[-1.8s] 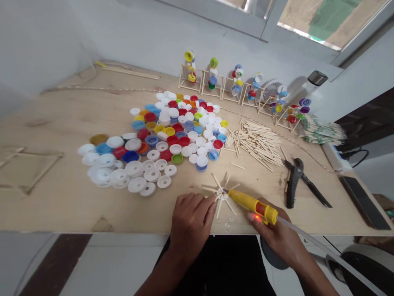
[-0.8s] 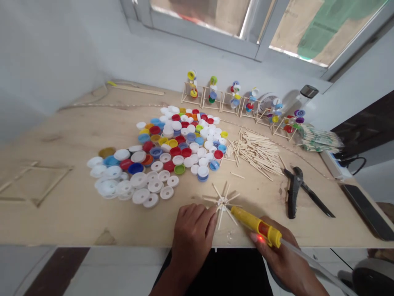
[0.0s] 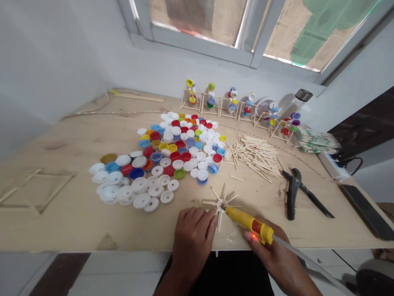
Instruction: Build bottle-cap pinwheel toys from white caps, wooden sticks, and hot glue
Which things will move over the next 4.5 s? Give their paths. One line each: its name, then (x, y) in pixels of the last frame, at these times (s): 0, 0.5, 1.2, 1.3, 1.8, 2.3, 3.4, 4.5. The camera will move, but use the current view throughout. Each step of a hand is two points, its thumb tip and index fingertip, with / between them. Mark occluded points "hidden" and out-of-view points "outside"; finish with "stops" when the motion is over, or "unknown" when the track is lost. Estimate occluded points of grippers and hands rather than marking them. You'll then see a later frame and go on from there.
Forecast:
yellow hot glue gun: (249, 224) (252, 219) (255, 228) (254, 229) (266, 222) (290, 226) (260, 251) (313, 197)
right hand: (246, 231)/(250, 239) (249, 228)/(250, 233) (252, 237)/(253, 243) (251, 237)/(251, 243) (263, 231)/(264, 234) (278, 239)/(272, 236) (261, 245)/(255, 239) (314, 207)/(313, 200)

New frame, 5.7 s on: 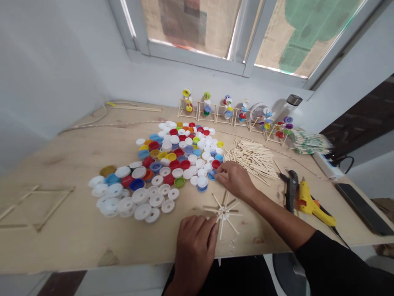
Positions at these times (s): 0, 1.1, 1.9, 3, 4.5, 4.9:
white bottle cap with center hole: (167, 206) hidden (233, 202) (224, 212) stops
right hand: (217, 176)/(219, 177) (164, 214)/(169, 205) (231, 207)/(229, 201) (222, 217)/(225, 211) stops

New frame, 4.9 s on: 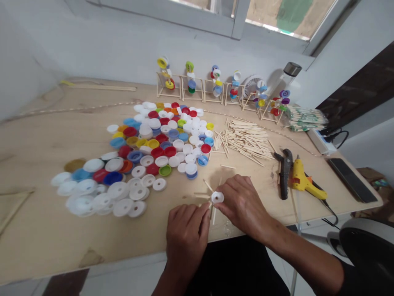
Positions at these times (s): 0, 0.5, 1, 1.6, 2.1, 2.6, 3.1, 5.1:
wheel of wooden sticks on a white cap: (214, 200) (215, 199) (213, 206) (205, 216) (202, 221) (198, 219) (204, 213) (156, 230)
white bottle cap with center hole: (217, 197) (219, 197) (218, 204) (211, 218) (208, 223) (204, 220) (211, 213) (156, 227)
left hand: (207, 211)/(211, 207) (207, 212)/(210, 207) (193, 215)/(198, 210) (200, 218)/(203, 202) (199, 225)/(200, 210) (198, 222)/(196, 212) (203, 217)/(199, 199) (147, 231)/(148, 215)
right hand: (215, 201)/(219, 199) (216, 202)/(218, 198) (217, 212)/(216, 202) (211, 227)/(207, 213) (209, 232)/(204, 216) (205, 231)/(201, 216) (214, 224)/(209, 208) (325, 178)/(311, 170)

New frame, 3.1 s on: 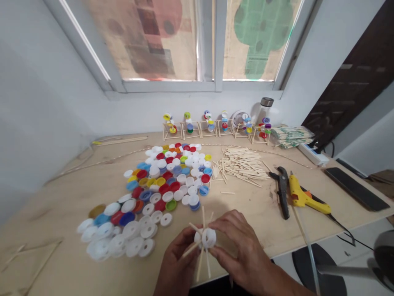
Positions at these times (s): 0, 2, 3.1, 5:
wheel of wooden sticks on a white cap: (204, 239) (164, 262) (210, 251) (209, 255)
white bottle cap with center hole: (209, 238) (164, 259) (215, 255) (211, 260)
left hand: (204, 243)/(201, 228) (156, 262)/(157, 249) (205, 253)/(204, 248) outside/(170, 278)
right hand: (213, 248)/(206, 232) (308, 188)/(297, 182) (216, 254)/(208, 224) (212, 263)/(210, 229)

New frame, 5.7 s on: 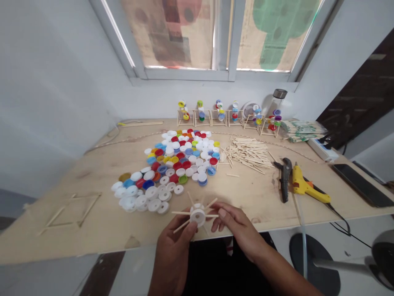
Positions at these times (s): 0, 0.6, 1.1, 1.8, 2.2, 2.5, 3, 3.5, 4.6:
wheel of wooden sticks on a white cap: (198, 215) (193, 209) (191, 205) (186, 211) (186, 210) (185, 211) (186, 210) (196, 198) (214, 201)
white bottle cap with center hole: (198, 218) (193, 211) (191, 208) (186, 214) (186, 213) (185, 214) (186, 213) (196, 201) (214, 206)
plain white bottle cap: (202, 178) (202, 178) (202, 178) (202, 178) (202, 178) (202, 178) (204, 182) (219, 186) hidden
left hand: (198, 221)/(195, 217) (193, 211)/(192, 211) (193, 208)/(189, 207) (186, 214)/(185, 211) (184, 215)/(184, 209) (184, 215)/(183, 207) (184, 215)/(183, 207) (196, 203)/(194, 199) (215, 207)/(210, 193)
right hand: (218, 209)/(207, 209) (292, 227)/(276, 237) (306, 218)/(304, 213) (230, 203)/(224, 201) (214, 190)/(211, 184) (202, 184)/(202, 175) (204, 186)/(203, 183) (218, 190)/(214, 182) (218, 209)/(217, 186)

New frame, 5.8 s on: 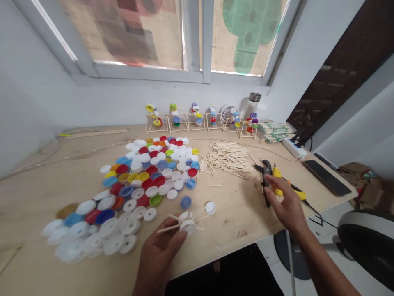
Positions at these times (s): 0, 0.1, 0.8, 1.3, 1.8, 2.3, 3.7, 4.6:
yellow hot glue gun: (283, 184) (281, 183) (284, 179) (281, 167) (239, 217) (233, 222) (230, 226) (254, 204)
right hand: (268, 190)/(265, 179) (282, 189)/(279, 179) (290, 189)/(287, 178) (273, 173)/(272, 170) (233, 228)/(229, 226) (228, 230)/(230, 235) (225, 234)/(233, 241) (247, 211)/(252, 215)

